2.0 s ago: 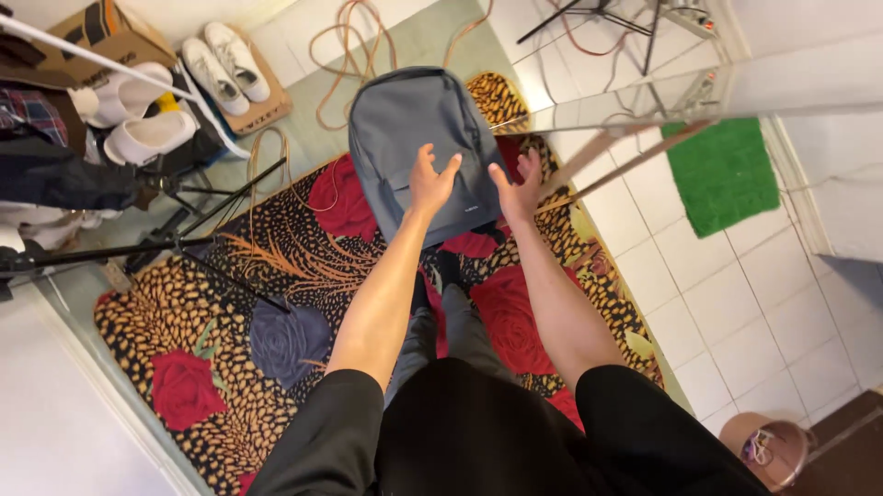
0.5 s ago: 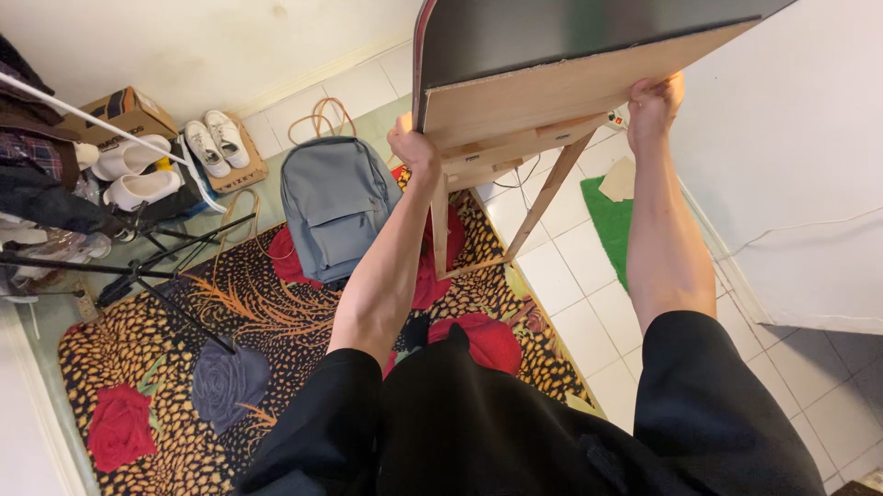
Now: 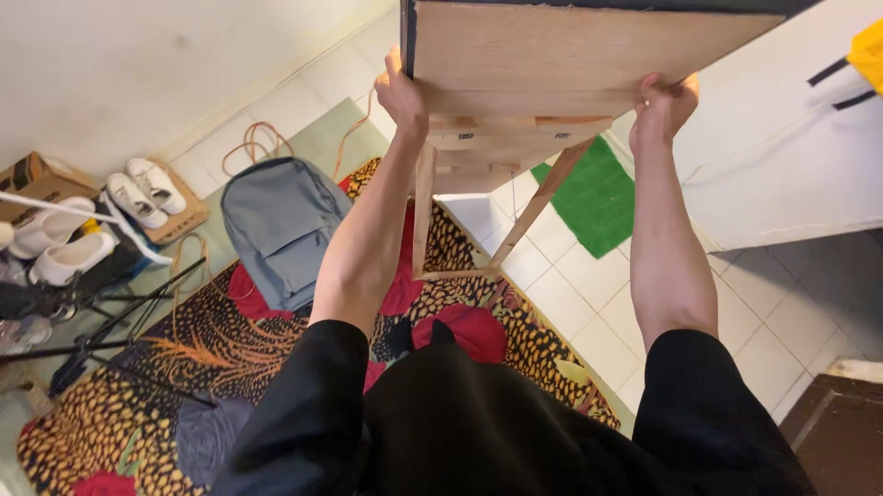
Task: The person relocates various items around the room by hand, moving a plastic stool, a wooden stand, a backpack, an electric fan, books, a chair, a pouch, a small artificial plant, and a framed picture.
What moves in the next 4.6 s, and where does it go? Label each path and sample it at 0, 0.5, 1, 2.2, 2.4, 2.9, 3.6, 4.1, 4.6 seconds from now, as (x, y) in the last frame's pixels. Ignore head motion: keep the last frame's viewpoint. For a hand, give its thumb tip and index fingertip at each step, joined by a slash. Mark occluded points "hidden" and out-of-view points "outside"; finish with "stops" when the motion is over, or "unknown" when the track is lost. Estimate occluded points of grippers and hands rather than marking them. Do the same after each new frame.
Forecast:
wooden mirror stand: (524, 103) (641, 148) (678, 175) (647, 197) (596, 211) stops
left hand: (391, 47)/(414, 78) (565, 30)/(572, 63) (647, 39)/(648, 73) (652, 92)/(644, 89) (647, 169)/(619, 157) (578, 270)/(553, 247) outside/(542, 477) outside outside
right hand: (643, 79)/(665, 65) (774, 188)/(802, 186) (825, 222)/(839, 239) (770, 227)/(793, 270) (711, 239)/(733, 276) (594, 298)/(629, 318) outside outside outside

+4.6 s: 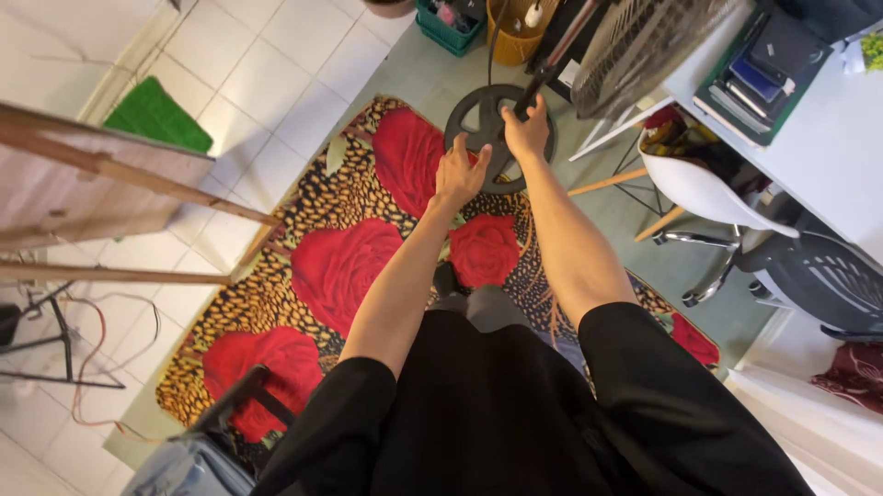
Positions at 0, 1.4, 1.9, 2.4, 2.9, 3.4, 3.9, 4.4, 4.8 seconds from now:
black pedestal fan: (552, 66) outside (581, 1) (527, 20) (406, 30) (300, 89) (237, 267) (272, 455) outside
left hand: (488, 149)/(463, 133) outside outside (461, 18)/outside (353, 73)/(281, 65) (290, 150)/(225, 187) (287, 345)/(242, 416) outside outside
right hand: (505, 109)/(541, 94) outside/(592, 4) (560, 5)/(581, 5) (510, 28)/(525, 17) (389, 56)/(391, 47) (309, 136)/(305, 121) (264, 281)/(257, 279) (297, 469)/(284, 474) outside

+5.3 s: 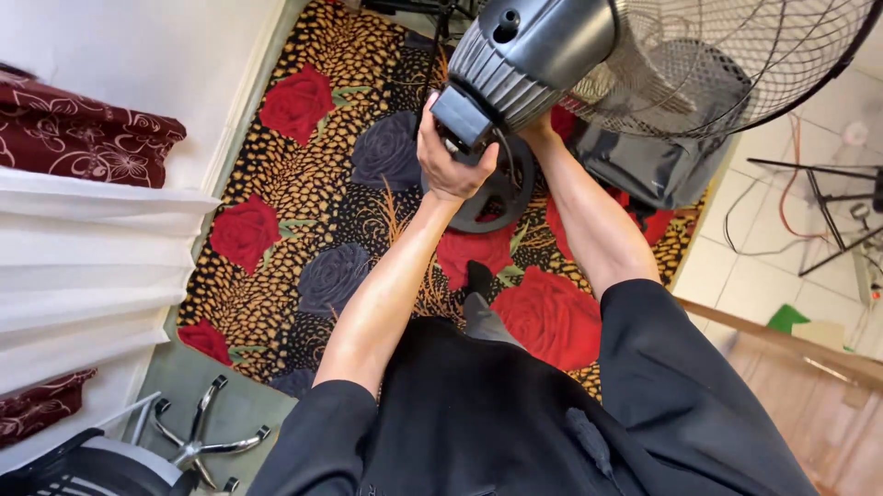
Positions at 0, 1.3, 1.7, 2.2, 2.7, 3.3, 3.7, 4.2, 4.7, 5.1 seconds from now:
black pedestal fan: (510, 83) (531, 51) (520, 92) stops
left hand: (497, 144)/(430, 94) (528, 71)/(480, 27) (520, 103)/(472, 73) (460, 238)/(422, 220) (330, 334)/(308, 337) outside outside outside outside outside
right hand: (496, 88)/(505, 58) (520, 69)/(529, 47) (539, 132)/(570, 105) (478, 220)/(516, 185) (341, 324)/(353, 277) (289, 493)/(266, 456) outside outside outside outside

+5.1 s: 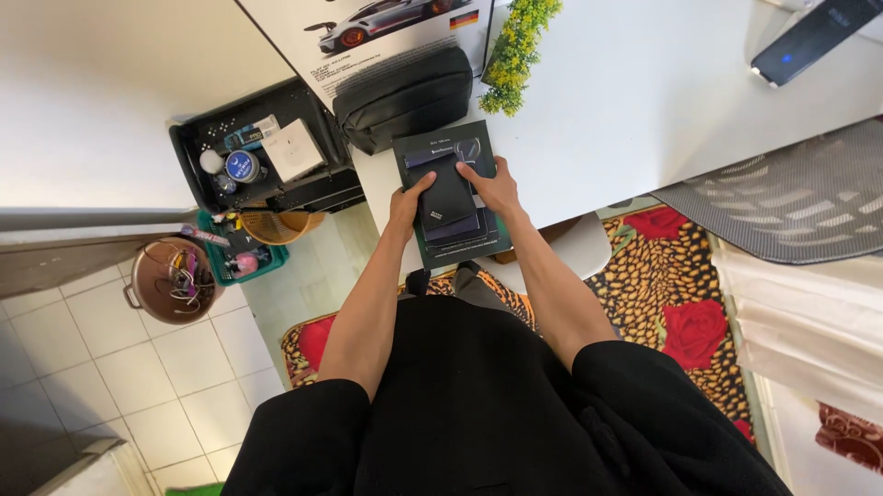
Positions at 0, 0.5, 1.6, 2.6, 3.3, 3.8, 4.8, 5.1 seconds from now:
stack of books with a wallet on top: (450, 196) (461, 203) (515, 376) outside outside outside outside outside
left hand: (432, 176)/(427, 181) (446, 189)/(443, 172) (536, 360)/(539, 341) outside outside outside outside outside
right hand: (460, 168)/(496, 160) (481, 179)/(511, 173) (529, 404)/(561, 416) outside outside outside outside outside

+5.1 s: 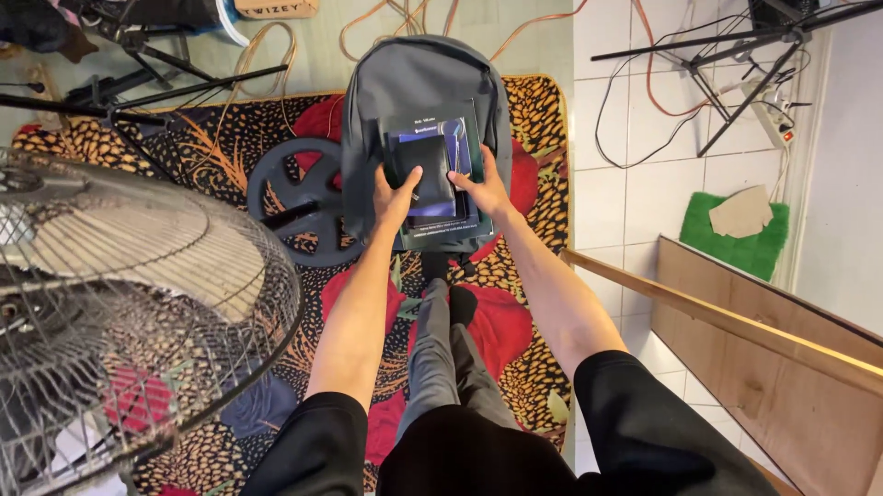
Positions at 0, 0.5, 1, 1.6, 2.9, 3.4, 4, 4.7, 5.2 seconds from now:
left hand: (419, 169)/(387, 160) (447, 214)/(400, 195) (379, 339)/(353, 333) outside outside outside outside outside outside
right hand: (451, 175)/(483, 145) (467, 220)/(508, 184) (404, 338)/(430, 286) outside outside outside outside stops

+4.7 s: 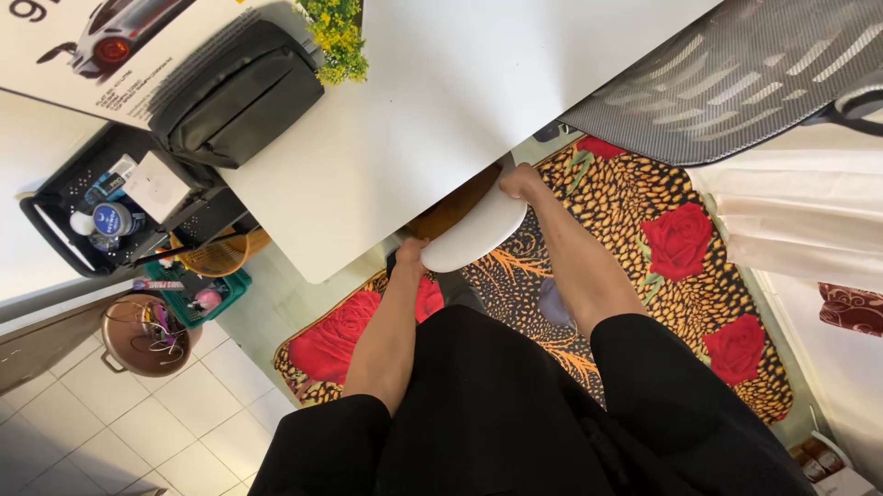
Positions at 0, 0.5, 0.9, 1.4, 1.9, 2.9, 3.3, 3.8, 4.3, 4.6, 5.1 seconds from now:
white chair with folded cloths: (469, 218) (461, 228) (459, 250) (472, 266) (514, 330) (647, 428) (643, 474) outside outside outside outside
left hand: (430, 232)/(431, 233) (426, 258)/(430, 255) (422, 286)/(423, 284) (424, 312)/(421, 304) (446, 347)/(438, 339) (586, 383)/(581, 370) (596, 416)/(591, 401) (550, 483)/(549, 465) outside outside outside
right hand: (506, 180)/(506, 169) (510, 218)/(521, 217) (516, 264)/(527, 264) (524, 319)/(533, 321) (531, 396)/(535, 397) (593, 477)/(586, 472) outside outside outside outside outside

